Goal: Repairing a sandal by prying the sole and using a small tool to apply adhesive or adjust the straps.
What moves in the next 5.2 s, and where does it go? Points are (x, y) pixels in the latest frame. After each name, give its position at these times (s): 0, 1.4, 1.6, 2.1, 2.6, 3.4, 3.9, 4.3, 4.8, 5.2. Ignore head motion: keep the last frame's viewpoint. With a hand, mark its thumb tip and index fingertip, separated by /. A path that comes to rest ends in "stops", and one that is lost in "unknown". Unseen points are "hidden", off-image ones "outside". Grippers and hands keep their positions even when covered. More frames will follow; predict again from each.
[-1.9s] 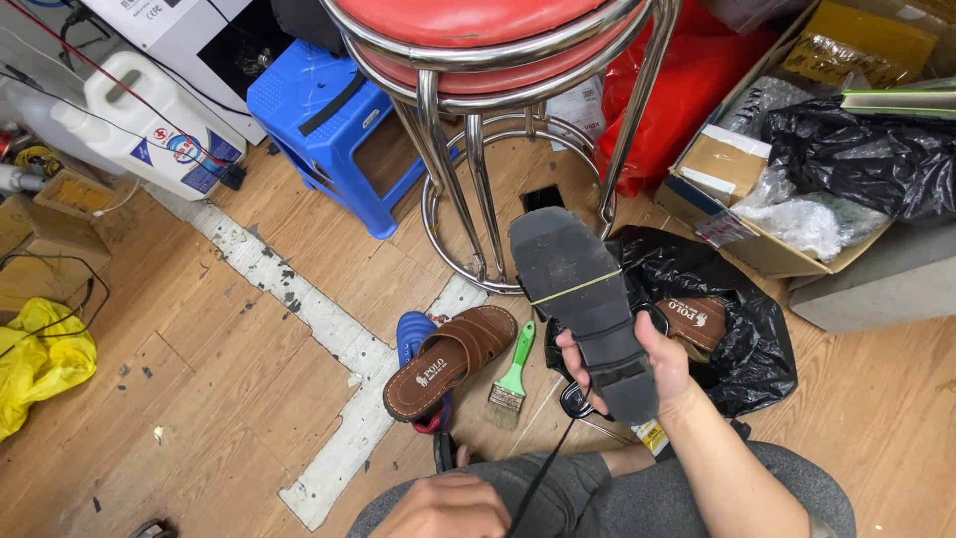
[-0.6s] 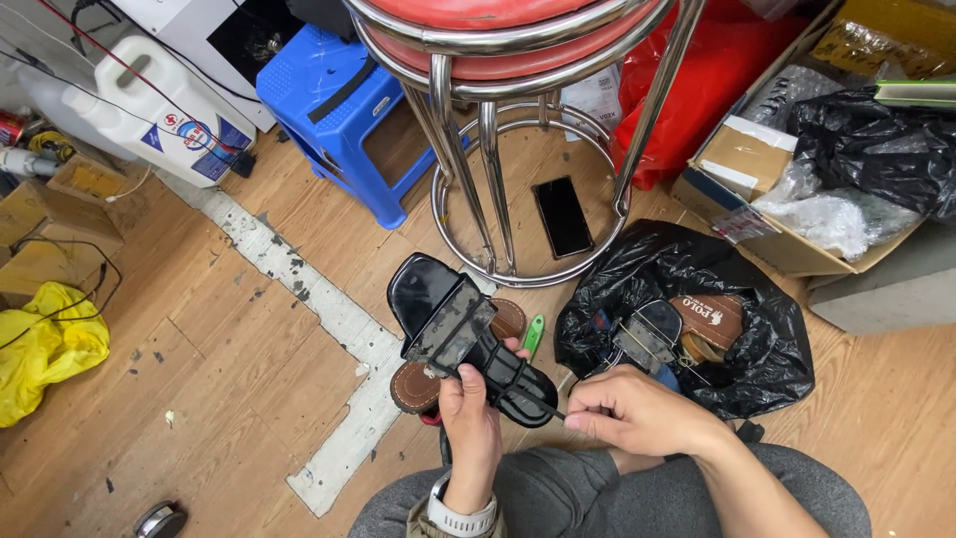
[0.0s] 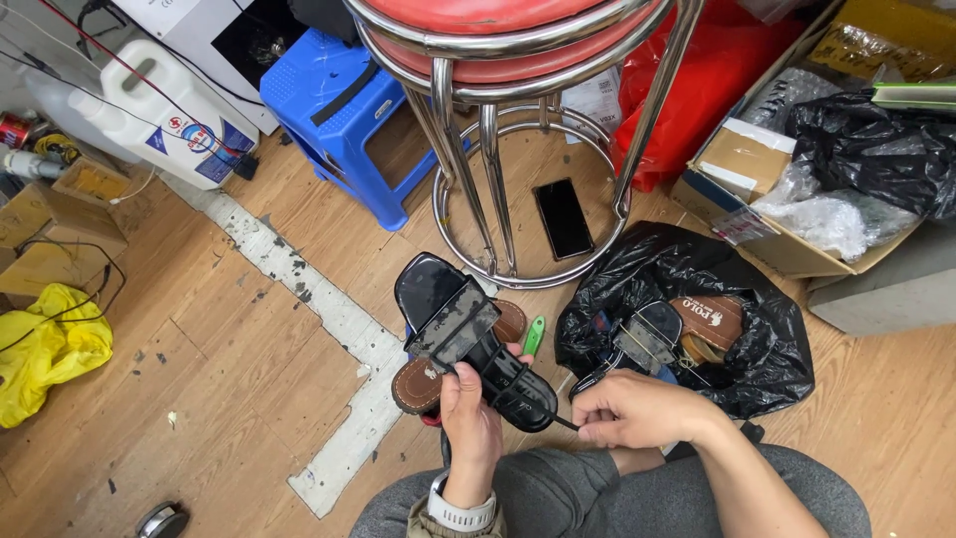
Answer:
black sandal with rubber band: (474, 344) (548, 399) (558, 404) (556, 400) (562, 403) (556, 390) (538, 380) (536, 379) (539, 382) (550, 382)
thin black strip: (565, 423) (614, 369) (621, 365) (638, 347) (671, 335) (634, 337) (584, 397) (572, 403) (580, 394) (596, 357)
left hand: (462, 363)/(485, 341) (546, 406)/(585, 407) (497, 371)/(604, 394) (572, 421)/(603, 400) (578, 425)/(607, 394) (576, 407)/(591, 383) (558, 402)/(549, 366) (565, 386)/(563, 349) (559, 400)/(551, 371) (562, 389)/(514, 350)
right hand: (581, 437)/(590, 441) (584, 368)/(585, 372) (592, 367)/(591, 365) (646, 345)/(646, 338) (673, 333)/(675, 344) (659, 369)/(642, 349) (553, 385)/(553, 401) (543, 393)/(541, 379) (552, 381)/(549, 382) (561, 361)/(557, 360)

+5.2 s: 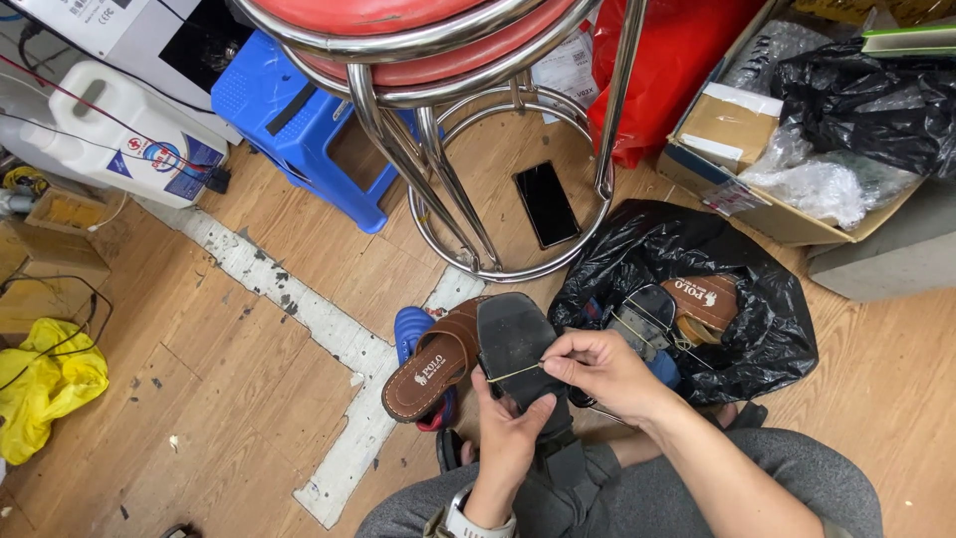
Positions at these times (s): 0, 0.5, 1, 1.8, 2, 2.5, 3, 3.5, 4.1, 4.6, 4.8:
black sandal with rubber band: (535, 389) (549, 388) (551, 392) (565, 394) (566, 393) (577, 378) (553, 359) (548, 356) (551, 363) (574, 389) (584, 400)
thin black strip: (580, 360) (589, 363) (587, 364) (597, 368) (602, 367) (598, 344) (578, 369) (545, 368) stops
left hand: (548, 395)/(498, 355) (500, 383)/(509, 374) (500, 378)/(507, 387) (524, 385)/(525, 392) (522, 372)/(520, 381) (534, 367)/(540, 382) (530, 367)/(532, 377) (532, 376)/(535, 374) (549, 386)/(550, 376) stops
right hand: (543, 368)/(539, 366) (555, 364)/(552, 368) (555, 368)/(554, 372) (565, 370)/(566, 378) (567, 369)/(570, 377) (566, 344)/(569, 351) (551, 360)/(540, 359) (556, 366)/(542, 354) (550, 361)/(548, 353) (545, 359)/(545, 369) (538, 342)/(535, 349)

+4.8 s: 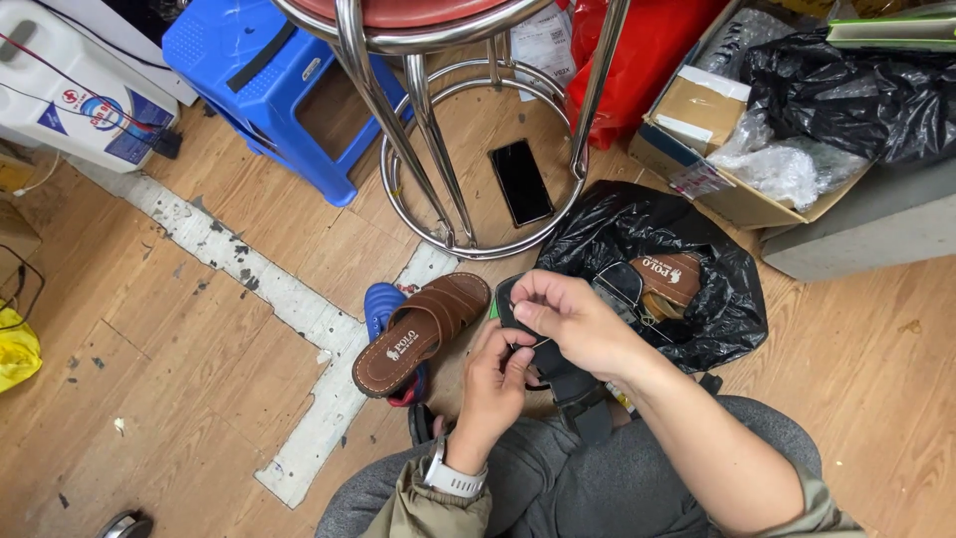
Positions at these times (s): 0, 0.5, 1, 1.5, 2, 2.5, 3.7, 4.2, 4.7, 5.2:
black sandal with rubber band: (560, 365) (568, 371) (577, 372) (584, 392) (580, 396) (577, 398) (516, 360) stops
thin black strip: (523, 338) (510, 313) (514, 288) (536, 345) (540, 352) (549, 369) (575, 386) (493, 348) hidden hidden
left hand: (526, 347)/(531, 346) (535, 357)/(536, 353) (560, 387)/(555, 353) (562, 379)/(575, 360) (553, 377)/(563, 360) (543, 374)/(544, 369) (490, 349)/(478, 315) (493, 355)/(486, 317) (496, 360)/(495, 319) (496, 351)/(488, 327)
right hand: (517, 307)/(515, 314) (483, 262)/(484, 268) (487, 223)/(489, 235) (462, 256)/(459, 263) (466, 255)/(466, 262) (463, 273)/(456, 282) (622, 389)/(616, 398) (504, 351)/(498, 341) (509, 345)/(514, 344) (524, 353)/(520, 356)

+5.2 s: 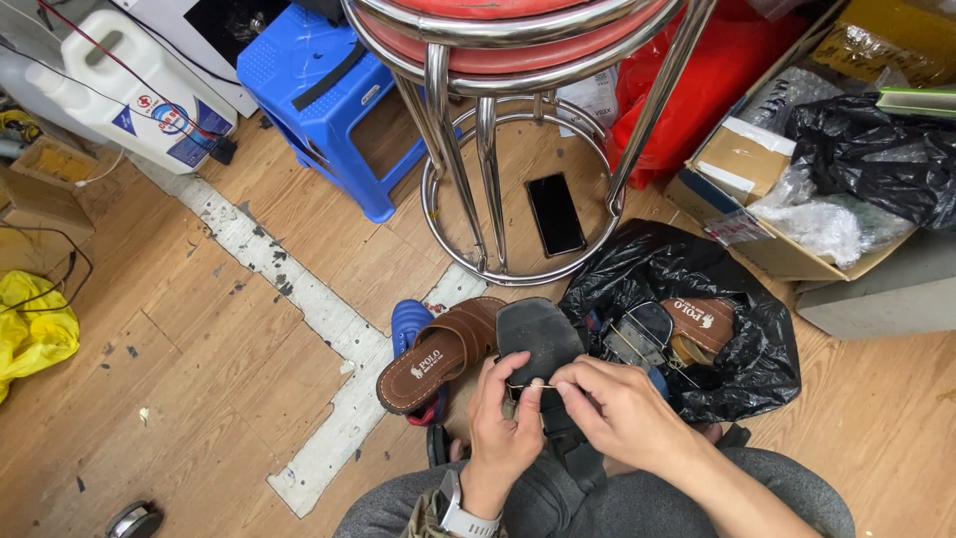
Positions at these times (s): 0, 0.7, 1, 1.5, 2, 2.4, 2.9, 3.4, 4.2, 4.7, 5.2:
black sandal with rubber band: (550, 395) (567, 404) (565, 414) (563, 420) (564, 412) (551, 409) (560, 398) (562, 397) (565, 399) (556, 401) (543, 393)
thin black strip: hidden hidden hidden hidden (613, 333) (660, 349) hidden hidden hidden hidden hidden
left hand: (532, 381)/(525, 356) (554, 392)/(550, 362) (546, 400)/(558, 370) (552, 405)/(558, 364) (548, 399)/(560, 364) (538, 399)/(544, 361) (538, 389)/(537, 363) (539, 394)/(540, 364) (557, 397)/(490, 332) (548, 398)/(529, 355) (531, 387)/(513, 349)
right hand: (561, 386)/(555, 389) (561, 400)/(565, 387) (564, 391)/(571, 398) (567, 387)/(557, 386) (628, 325)/(626, 353) (744, 291)/(730, 267) (573, 380)/(561, 364) (567, 383)/(566, 357) (573, 380)/(566, 347) (555, 377)/(554, 365) (560, 377)/(553, 386)

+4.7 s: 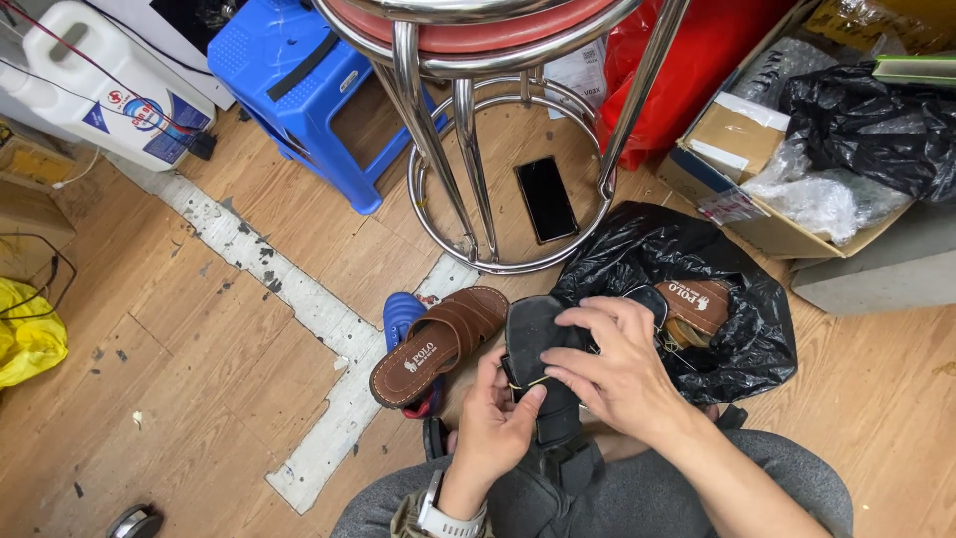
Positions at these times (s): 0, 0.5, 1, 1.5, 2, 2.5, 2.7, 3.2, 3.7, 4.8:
left hand: (542, 389)/(521, 345) (525, 378)/(505, 340) (527, 386)/(510, 345) (528, 391)/(513, 343) (530, 387)/(516, 346) (536, 378)/(516, 347) (543, 385)/(524, 352) (543, 395)/(533, 364) (542, 397)/(532, 359) (523, 387)/(505, 351)
right hand: (548, 368)/(546, 356) (553, 368)/(546, 377) (537, 400)/(539, 399) (541, 378)/(537, 374) (547, 384)/(555, 387) (546, 390)/(523, 357) (548, 392)/(531, 384) (552, 393)/(538, 376) (594, 315)/(577, 311) (538, 381)/(542, 385)

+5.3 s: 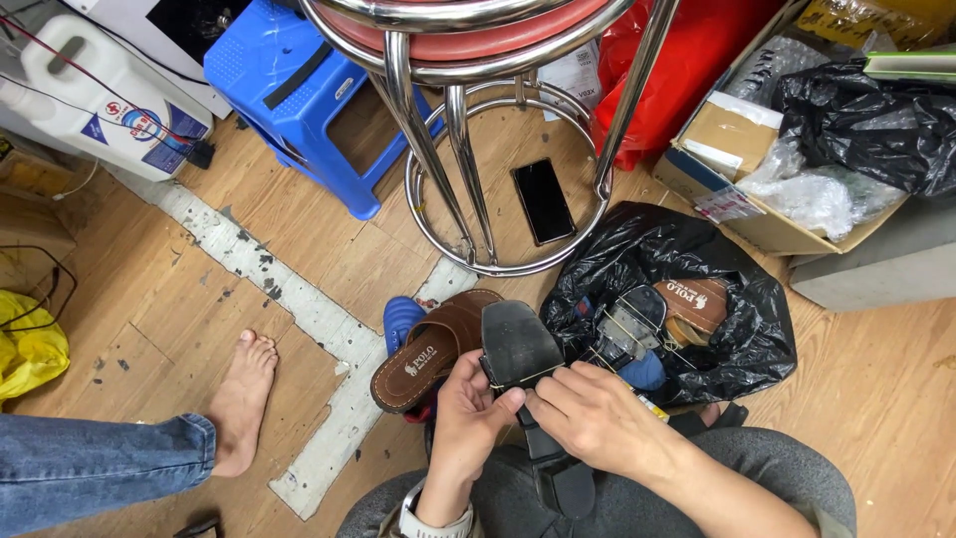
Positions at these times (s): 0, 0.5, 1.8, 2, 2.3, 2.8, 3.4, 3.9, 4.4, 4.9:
black sandal with rubber band: (535, 400) (536, 404) (544, 376) (547, 375) (544, 388) (518, 372) (533, 382) (524, 368) (526, 368) (538, 374)
left hand: (523, 391)/(504, 357) (525, 392)/(510, 353) (539, 377)/(521, 341) (545, 381)/(526, 348) (537, 382)/(527, 355) (507, 362)/(495, 337) (528, 383)/(506, 353) (508, 372)/(483, 344) (516, 376)/(492, 348) (528, 382)/(510, 352)
right hand: (534, 394)/(551, 414) (532, 388)/(531, 383) (542, 397)/(528, 389) (555, 392)/(565, 399) (570, 365)/(555, 366) (726, 361)/(645, 344) (537, 372)/(533, 364) (566, 379)/(528, 369) (525, 375)/(520, 340) (543, 363)/(531, 351)

